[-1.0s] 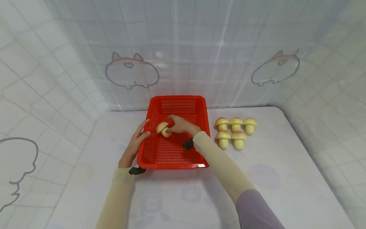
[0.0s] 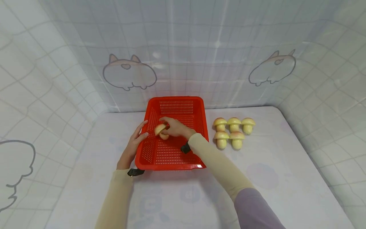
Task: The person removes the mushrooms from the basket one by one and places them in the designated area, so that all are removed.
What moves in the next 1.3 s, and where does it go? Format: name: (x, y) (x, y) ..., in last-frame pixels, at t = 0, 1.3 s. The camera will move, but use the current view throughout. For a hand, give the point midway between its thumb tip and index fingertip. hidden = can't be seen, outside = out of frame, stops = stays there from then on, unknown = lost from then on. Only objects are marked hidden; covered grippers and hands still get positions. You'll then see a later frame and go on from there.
yellow toy mushroom with reddish cap: (161, 130) (166, 125)

